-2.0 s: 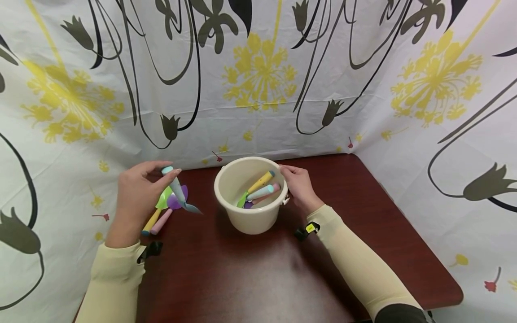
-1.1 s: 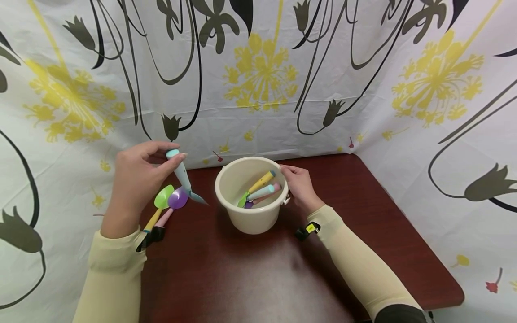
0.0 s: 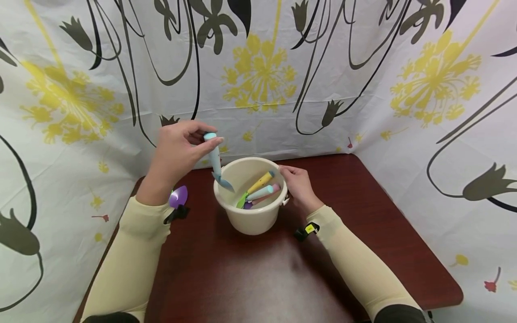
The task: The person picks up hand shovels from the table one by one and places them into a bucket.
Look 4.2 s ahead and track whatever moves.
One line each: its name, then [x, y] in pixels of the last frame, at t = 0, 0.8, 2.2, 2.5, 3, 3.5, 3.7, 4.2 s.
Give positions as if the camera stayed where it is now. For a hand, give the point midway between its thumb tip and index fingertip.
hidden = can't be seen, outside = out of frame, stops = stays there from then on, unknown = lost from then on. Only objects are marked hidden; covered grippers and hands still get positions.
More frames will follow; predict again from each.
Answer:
light blue hand shovel: [217, 164] [249, 179] [256, 195] [255, 195] [253, 197] [250, 201] [249, 201] [237, 203]
left hand: [224, 138] [256, 159] [261, 182] [259, 184] [256, 184] [254, 191] stops

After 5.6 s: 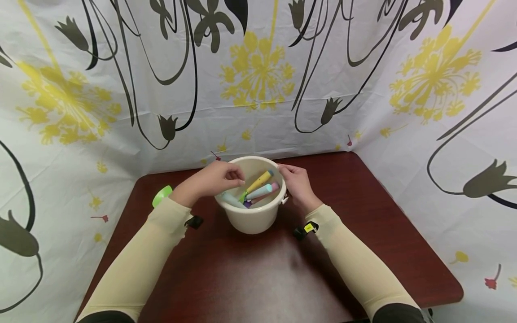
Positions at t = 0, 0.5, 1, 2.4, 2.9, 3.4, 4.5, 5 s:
left hand: [248, 183] [209, 177] [177, 196] [164, 228] [161, 225] [160, 215] [152, 199] [153, 192]

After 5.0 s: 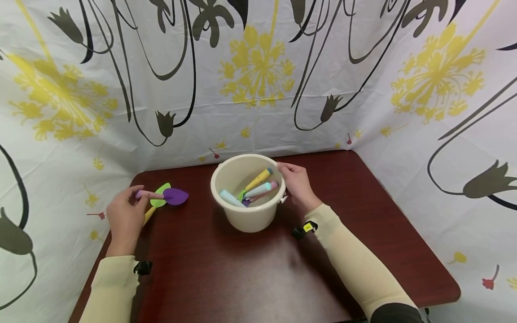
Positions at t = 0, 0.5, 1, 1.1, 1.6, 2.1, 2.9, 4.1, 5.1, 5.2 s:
purple shovel with pink handle: [162, 196] [164, 193] [165, 183] [165, 181] [166, 171] [175, 156] [210, 151] [225, 165] [230, 175] [230, 176]
left hand: [150, 190] [151, 185] [151, 175] [149, 174] [147, 164] [155, 152] [196, 145] [220, 158] [230, 167] [231, 169]

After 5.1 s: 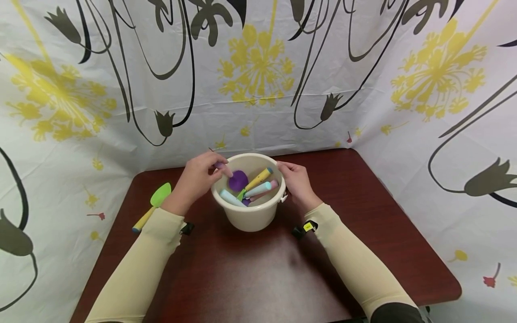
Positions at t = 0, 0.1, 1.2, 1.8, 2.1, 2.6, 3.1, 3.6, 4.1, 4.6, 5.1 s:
purple shovel with pink handle: [230, 175] [230, 175] [231, 181] [232, 184] [232, 186] [232, 187] [232, 188] [233, 189] [241, 198] stops
left hand: [230, 167] [231, 169] [236, 177] [239, 181] [239, 185] [238, 188] [237, 189] [235, 184] [220, 180] [194, 183] [153, 202]

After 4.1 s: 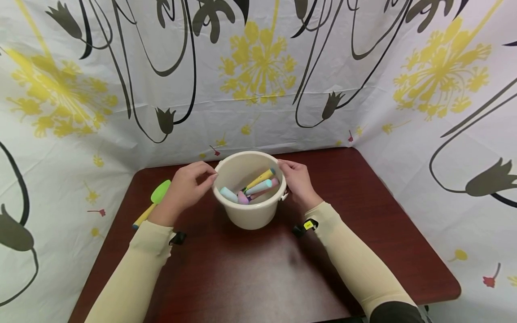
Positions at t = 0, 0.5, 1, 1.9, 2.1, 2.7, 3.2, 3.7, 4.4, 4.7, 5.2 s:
left hand: [221, 177] [195, 181] [154, 199] [147, 214] [146, 216] [145, 218] [138, 213] [135, 208] [131, 196] [133, 191] [139, 184]

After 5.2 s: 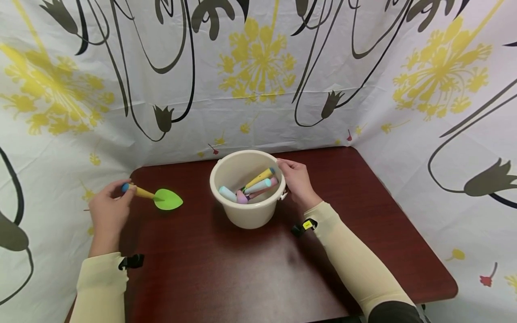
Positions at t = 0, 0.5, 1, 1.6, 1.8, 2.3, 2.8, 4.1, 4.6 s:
green shovel with yellow handle: [153, 196] [158, 191] [160, 179] [169, 160] [177, 154] [204, 147] [229, 151] [249, 170] [251, 176]
left hand: [137, 182] [143, 174] [149, 158] [156, 137] [165, 130] [197, 123] [230, 136] [250, 167] [250, 176]

